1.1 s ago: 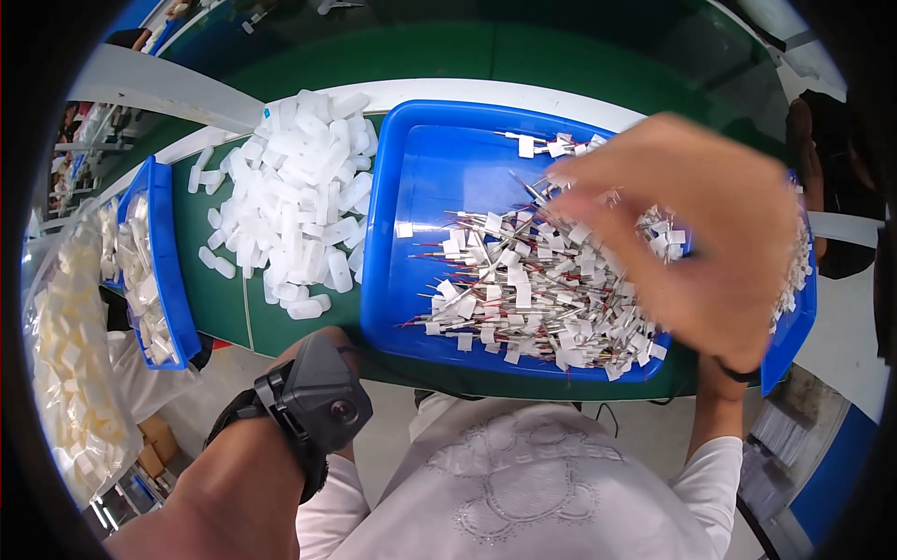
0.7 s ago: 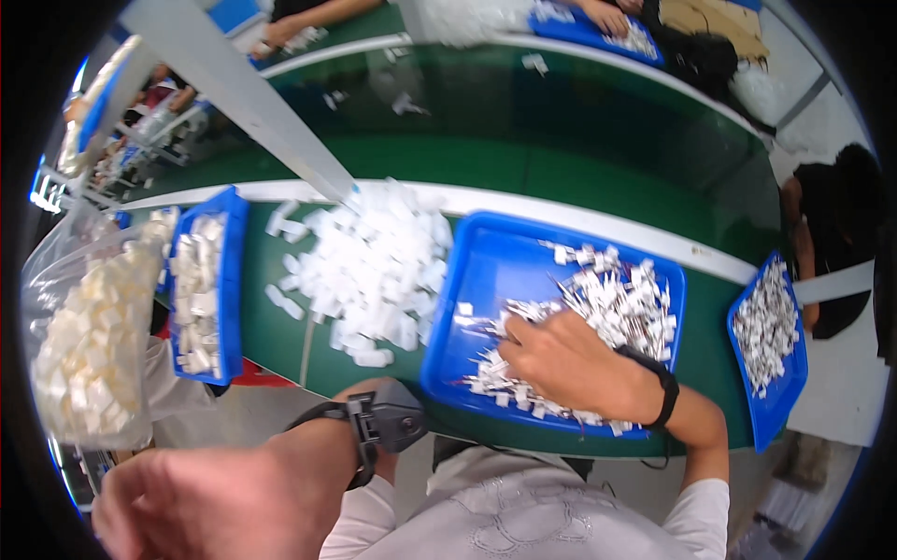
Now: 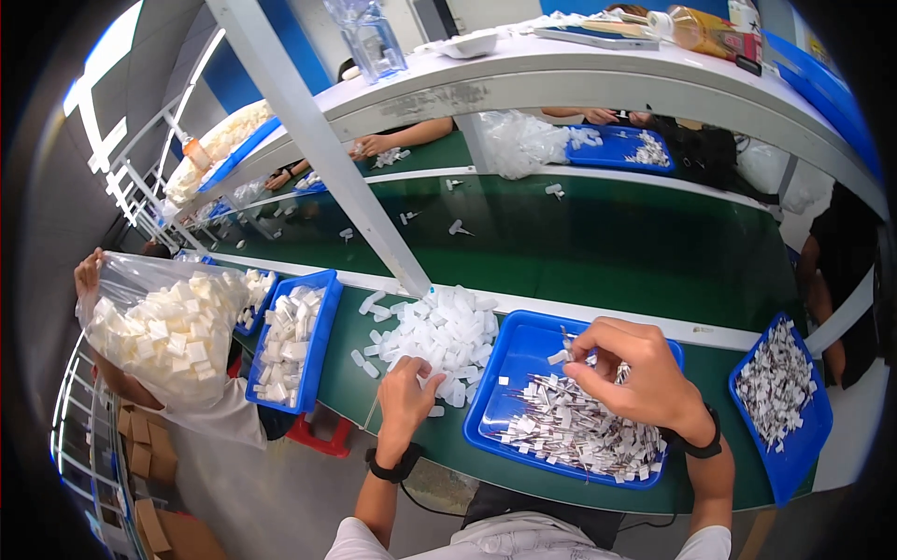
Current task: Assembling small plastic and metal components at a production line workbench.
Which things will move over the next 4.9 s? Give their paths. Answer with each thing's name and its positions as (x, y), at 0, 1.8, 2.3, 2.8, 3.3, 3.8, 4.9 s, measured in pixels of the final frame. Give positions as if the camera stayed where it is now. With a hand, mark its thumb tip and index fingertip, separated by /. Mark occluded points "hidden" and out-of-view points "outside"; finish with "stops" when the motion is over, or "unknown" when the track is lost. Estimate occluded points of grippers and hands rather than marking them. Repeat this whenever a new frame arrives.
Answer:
white oblong plastic cap: hidden (595, 258) (612, 269) (620, 270) (625, 293) (637, 274) (625, 294)
wired metal component with white tab: (563, 350) (642, 291) (641, 286) (636, 283) (640, 306) (646, 287) (636, 305)
left hand: (439, 378)/(428, 373) (595, 280)/(610, 259) (603, 290)/(610, 266) (616, 299)/(623, 278) (621, 323)/(620, 300) (631, 309)/(630, 287) (619, 321)/(621, 291)
right hand: (574, 373)/(581, 362) (649, 313)/(654, 295) (648, 319)/(646, 295) (641, 313)/(646, 296) (642, 334)/(644, 317) (646, 313)/(647, 304) (630, 325)/(633, 308)

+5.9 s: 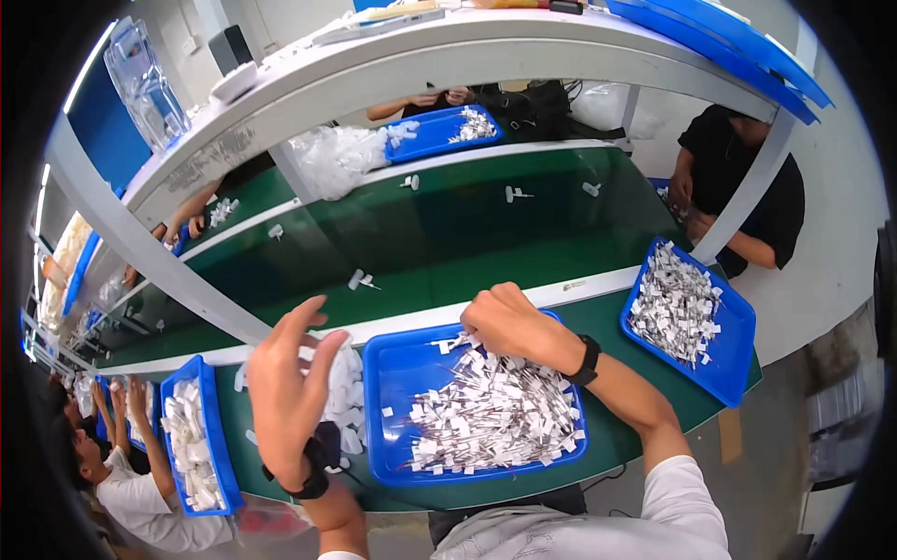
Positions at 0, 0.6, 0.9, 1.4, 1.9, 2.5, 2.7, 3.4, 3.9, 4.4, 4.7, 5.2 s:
white oblong plastic cap: hidden (341, 463) (337, 461) (340, 366) (405, 295) (420, 292) (424, 291) (426, 293) (444, 301) (450, 306) (446, 312) (442, 321)
wired metal component with white tab: hidden hidden (465, 326) (457, 279) (486, 295) (468, 311) (472, 309) (467, 318) (470, 313) (470, 314) (462, 321) (458, 326)
left hand: (340, 336)/(320, 304) (347, 471)/(336, 457) (345, 467)/(336, 453) (337, 373)/(342, 337) (399, 300)/(408, 267) (413, 295)/(422, 263) (419, 298)/(430, 263) (422, 298)/(428, 265) (443, 315)/(447, 279) (450, 321)/(457, 288) (446, 323)/(451, 290) (444, 327)/(445, 302)
right hand: (479, 325)/(480, 327) (490, 341)/(488, 336) (474, 324)/(478, 317) (473, 286)/(477, 271) (491, 310)/(507, 291) (481, 323)/(479, 310) (483, 319)/(485, 307) (483, 326)/(479, 315) (486, 322)/(487, 313) (484, 322)/(483, 314) (480, 327)/(475, 315) (477, 331)/(476, 322)

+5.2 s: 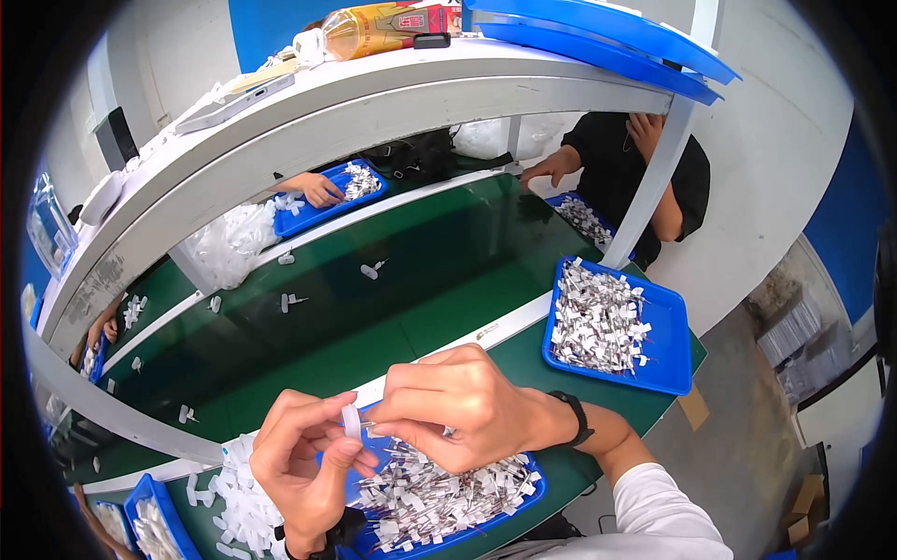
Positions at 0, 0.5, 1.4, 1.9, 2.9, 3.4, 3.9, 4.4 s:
white oblong plastic cap: (352, 423) (350, 392) (337, 389) (362, 422) (334, 390) (342, 418) (323, 404) (346, 424)
wired metal component with white tab: (369, 424) (369, 406) (374, 398) (388, 426) (350, 402) (354, 427) (364, 403) (387, 413)
left hand: (355, 428)/(348, 403) (352, 411)/(351, 374) (355, 409)/(353, 372) (367, 435)/(367, 403) (343, 409)/(346, 379) (342, 420)/(340, 397) (351, 408)/(353, 375) (368, 413)/(368, 386)
right hand: (391, 423)/(385, 417) (388, 409)/(394, 400) (388, 408)/(388, 400) (401, 433)/(404, 426) (370, 406)/(372, 397) (376, 437)/(387, 427) (382, 409)/(381, 402) (394, 418)/(394, 406)

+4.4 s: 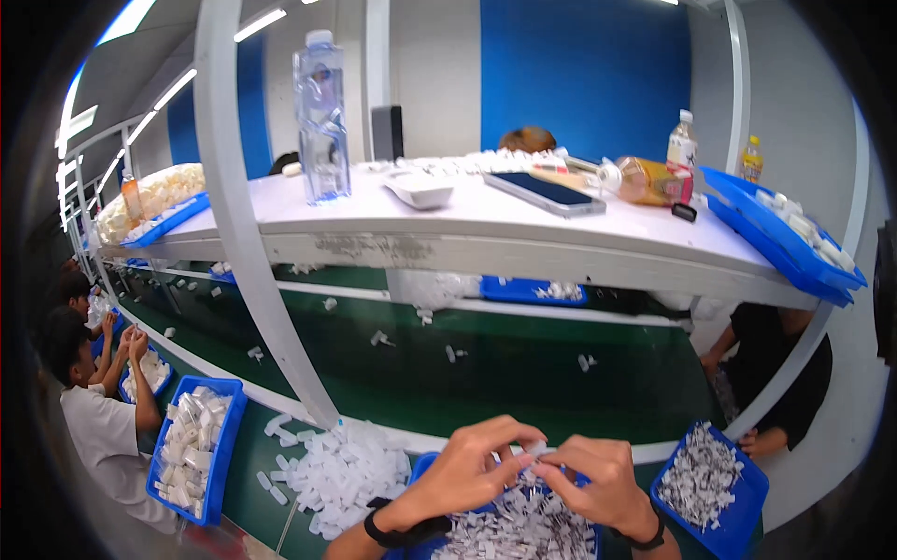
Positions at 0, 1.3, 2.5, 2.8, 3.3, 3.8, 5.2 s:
white oblong plastic cap: (537, 449) (337, 378) stops
wired metal component with white tab: (541, 462) (345, 384) stops
white oblong plastic cap: hidden (349, 536) (504, 436) (501, 442) (498, 426) (502, 427) (517, 449)
wired metal component with white tab: hidden (506, 463) (578, 450) (582, 473) (557, 457) (545, 439) (529, 463)
left hand: (529, 455)/(539, 437) (345, 543)/(341, 529) (500, 435)/(508, 409) (498, 443)/(495, 418) (498, 425)/(479, 406) (499, 424)/(504, 403) (525, 462)/(524, 434)
right hand: (543, 468)/(549, 460) (513, 466)/(514, 460) (594, 450)/(594, 438) (588, 473)/(599, 459) (586, 456)/(587, 444) (574, 448)/(579, 423) (554, 468)/(557, 457)

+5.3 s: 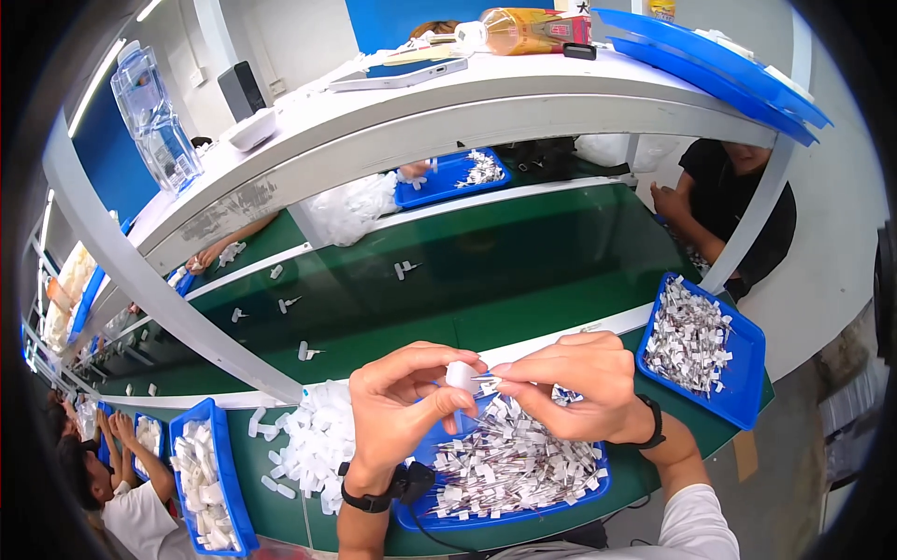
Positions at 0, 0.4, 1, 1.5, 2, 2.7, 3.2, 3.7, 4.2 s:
white oblong plastic cap: (460, 378) (471, 382) (539, 379) (556, 368) (557, 370) (549, 370) (454, 321) (422, 322) (422, 322)
wired metal component with white tab: (491, 381) (490, 386) hidden hidden hidden hidden (462, 335) (434, 341) (434, 341)
left hand: (474, 392)/(466, 357) (485, 400)/(475, 363) (508, 402)/(500, 373) (516, 396)/(510, 373) (518, 397)/(514, 367) (509, 389)/(501, 373) (448, 331)/(419, 298) (355, 388)/(344, 367) (376, 497)/(365, 481)
right hand: (511, 386)/(507, 374) (503, 389)/(503, 382) (524, 383)/(524, 381) (532, 374)/(532, 375) (526, 376)/(531, 374) (532, 368)/(531, 370) (535, 344)/(530, 295) (496, 378)/(499, 375) (502, 396)/(507, 388)

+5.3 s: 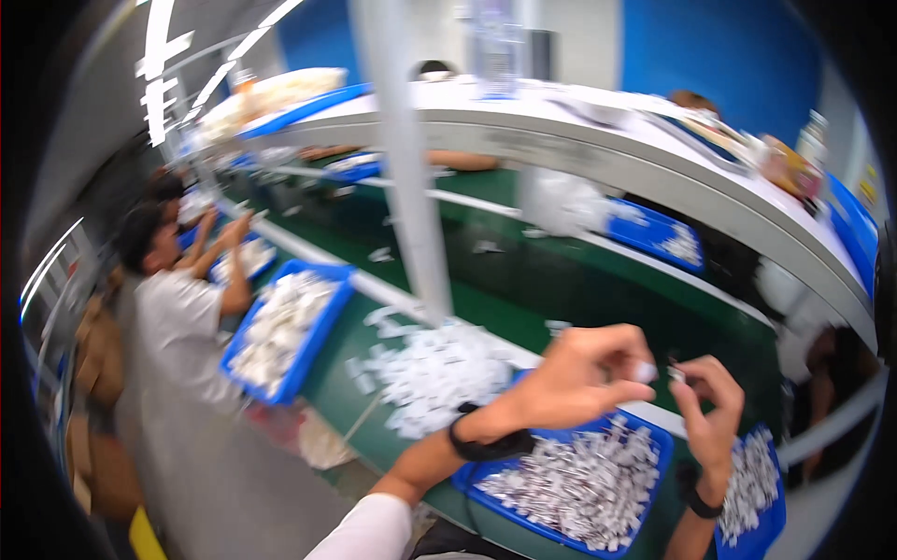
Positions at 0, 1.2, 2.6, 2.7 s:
wired metal component with white tab: (676, 370) (654, 399) stops
left hand: (644, 394)/(635, 373) (642, 393)/(652, 377) stops
right hand: (678, 387)/(679, 374) (654, 409)/(660, 396) (652, 407)/(655, 396) (647, 407)/(651, 396)

